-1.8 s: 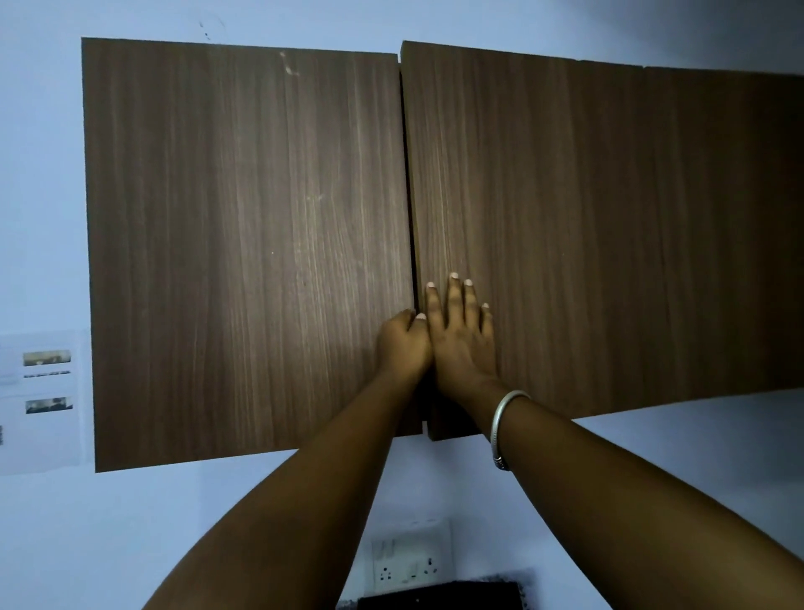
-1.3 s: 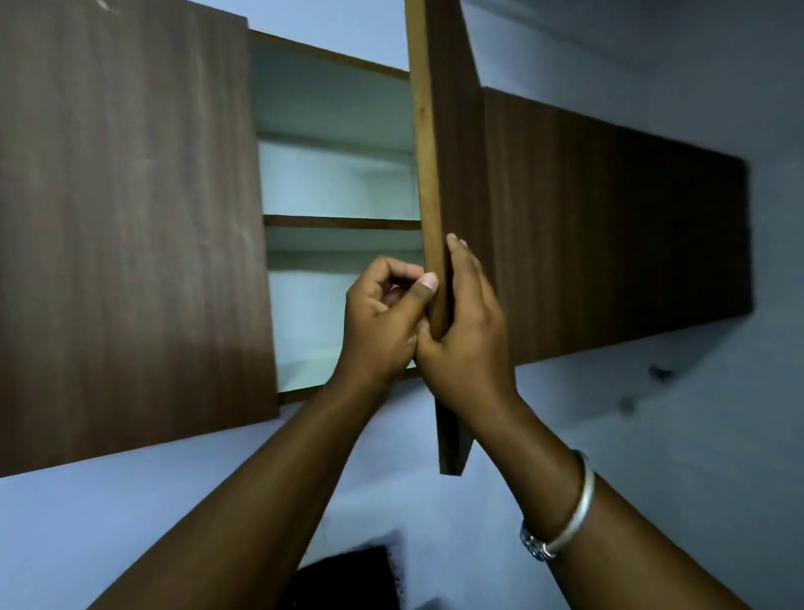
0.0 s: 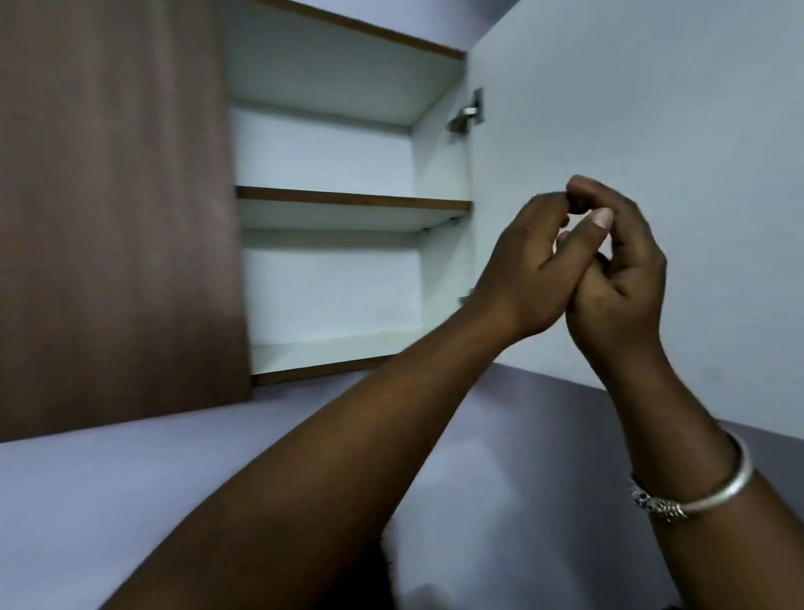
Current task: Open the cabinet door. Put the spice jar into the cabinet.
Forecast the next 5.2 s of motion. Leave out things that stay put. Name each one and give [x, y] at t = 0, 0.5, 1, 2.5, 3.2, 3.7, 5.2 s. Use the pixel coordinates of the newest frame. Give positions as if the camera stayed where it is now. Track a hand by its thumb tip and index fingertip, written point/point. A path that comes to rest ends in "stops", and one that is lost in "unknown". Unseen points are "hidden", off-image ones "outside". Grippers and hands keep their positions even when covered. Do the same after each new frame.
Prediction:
wood-grain cabinet door, left-hinged: [113, 214] [34, 175] [34, 177] outside hidden hidden outside
left hand: [587, 213]/[589, 218] [203, 267]/[198, 238] [214, 280]/[189, 231] unknown
right hand: [582, 238]/[578, 189] [225, 288]/[234, 259] [231, 272]/[220, 267] unknown

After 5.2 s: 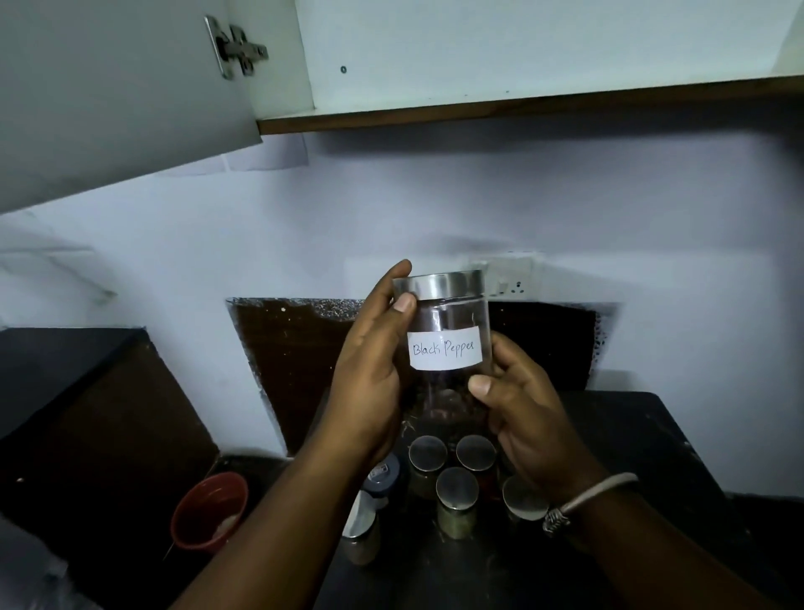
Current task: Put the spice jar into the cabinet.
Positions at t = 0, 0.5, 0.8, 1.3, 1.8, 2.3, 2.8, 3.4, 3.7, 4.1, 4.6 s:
steel-lidded black pepper jar: [445, 348] [375, 27] outside [317, 54] [318, 75] stops
steel-lidded cinnamon jar: [359, 531] [359, 531] [359, 531] [359, 531] [359, 531] [359, 531] [359, 531] [351, 520] [359, 524] [352, 418] [437, 319]
left hand: [406, 297]/[413, 263] outside outside [327, 101]/[327, 92] [330, 108]/[328, 104] [324, 94]/[331, 79] [356, 253]/[362, 218] [369, 553]/[350, 486] [368, 536]/[357, 495] [369, 385]/[351, 357] [420, 281]/[453, 287]
right hand: [466, 378]/[452, 328] [367, 68]/outside [311, 11]/outside [317, 75]/[317, 15] [324, 92]/[319, 31] [329, 71]/outside [352, 233]/[361, 220] [362, 537]/[357, 478] [366, 528]/[356, 481] [365, 437]/[382, 380] [489, 313]/[432, 298]

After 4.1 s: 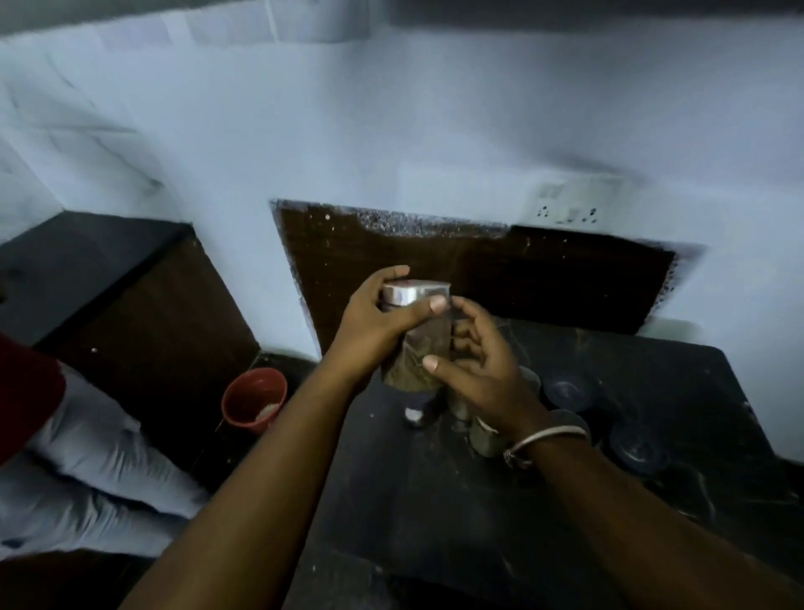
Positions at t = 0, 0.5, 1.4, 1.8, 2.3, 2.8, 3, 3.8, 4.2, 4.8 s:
steel-lidded cinnamon jar: [416, 335] [587, 215] [636, 178] [629, 79] outside outside outside stops
left hand: [437, 302]/[415, 271] [550, 173]/[578, 190] [549, 109]/[574, 102] [539, 27]/outside outside outside outside outside [499, 254]/[513, 227] [487, 446]/[491, 414]
right hand: [428, 356]/[446, 300] [620, 228]/[536, 206] [655, 192]/[610, 136] [666, 96]/outside outside outside outside outside [500, 266]/[503, 227] [477, 429]/[490, 407]

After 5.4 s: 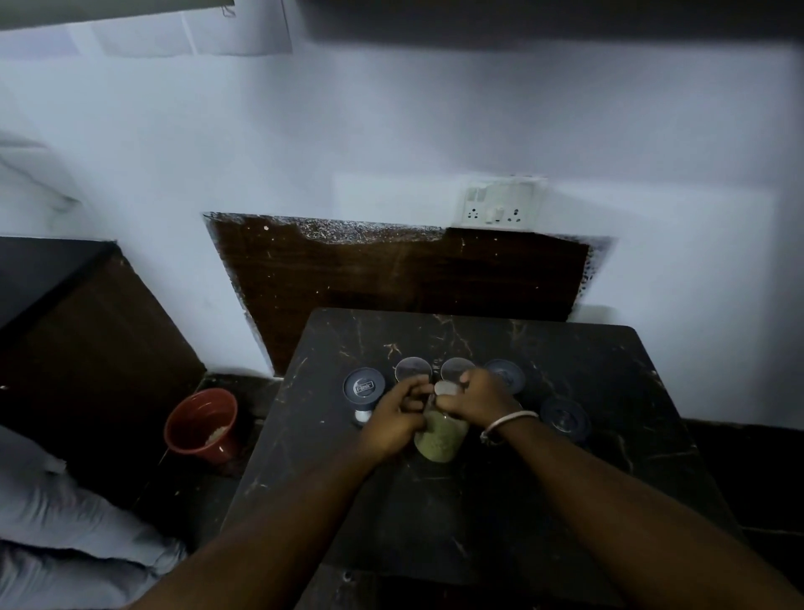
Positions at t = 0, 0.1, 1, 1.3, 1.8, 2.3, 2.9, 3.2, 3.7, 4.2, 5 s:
steel-lidded fennel jar: [442, 424] [445, 407] [501, 224] [498, 197] [499, 25] outside outside outside outside stops
left hand: [421, 425]/[427, 385] [437, 406]/[434, 364] [445, 167]/[511, 174] [471, 115]/[490, 145] outside/[466, 19] outside outside outside outside [379, 105]/[382, 75] [349, 394]/[352, 367]
right hand: [433, 398]/[452, 396] [440, 374]/[460, 381] [509, 190]/[512, 161] [549, 141]/[518, 130] [473, 135]/outside outside outside outside outside [390, 130]/[391, 91] [356, 412]/[358, 368]

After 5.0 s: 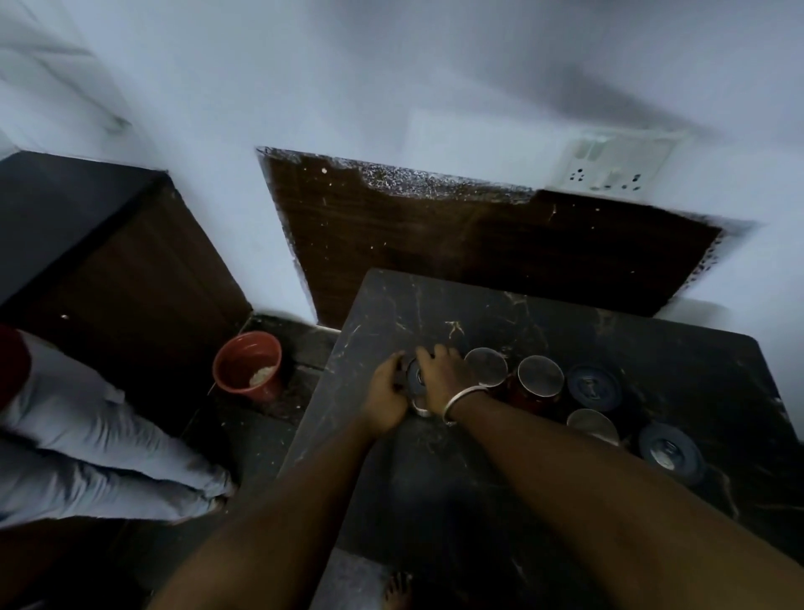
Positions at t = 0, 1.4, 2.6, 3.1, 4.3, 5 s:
grey-lidded black pepper jar: [418, 384] hidden outside outside outside outside
left hand: [413, 386]/[420, 357] outside/[790, 113] outside outside [781, 28]/outside [512, 387]/[520, 401]
right hand: [416, 403]/[420, 352] outside outside outside [705, 74]/[723, 44] [524, 401]/[540, 367]

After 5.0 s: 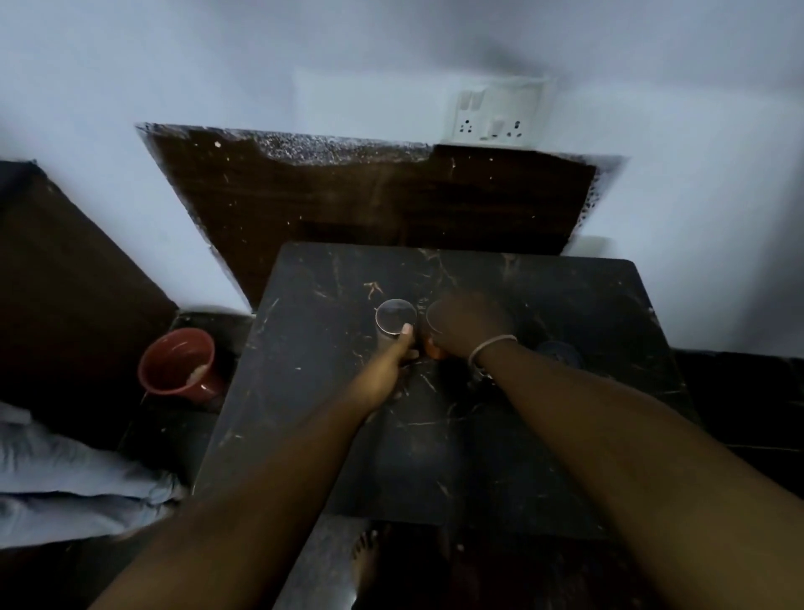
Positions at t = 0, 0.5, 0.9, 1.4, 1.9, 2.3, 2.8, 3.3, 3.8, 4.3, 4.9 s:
steel-lidded red chilli powder jar: [438, 332] [439, 321] [465, 276] [559, 157] hidden outside outside outside outside hidden hidden
grey-lidded jar of dark spice: [497, 323] [497, 323] [497, 323] [497, 323] [497, 323] [497, 323] [497, 323] [497, 323] [497, 323] [486, 326] [474, 327]
left hand: [407, 324]/[422, 338] [390, 283]/[406, 293] [449, 209]/[541, 265] [493, 84]/[629, 149] unknown
right hand: [431, 340]/[445, 308] [445, 317]/[434, 270] [531, 234]/[451, 172] [617, 68]/[566, 5] unknown

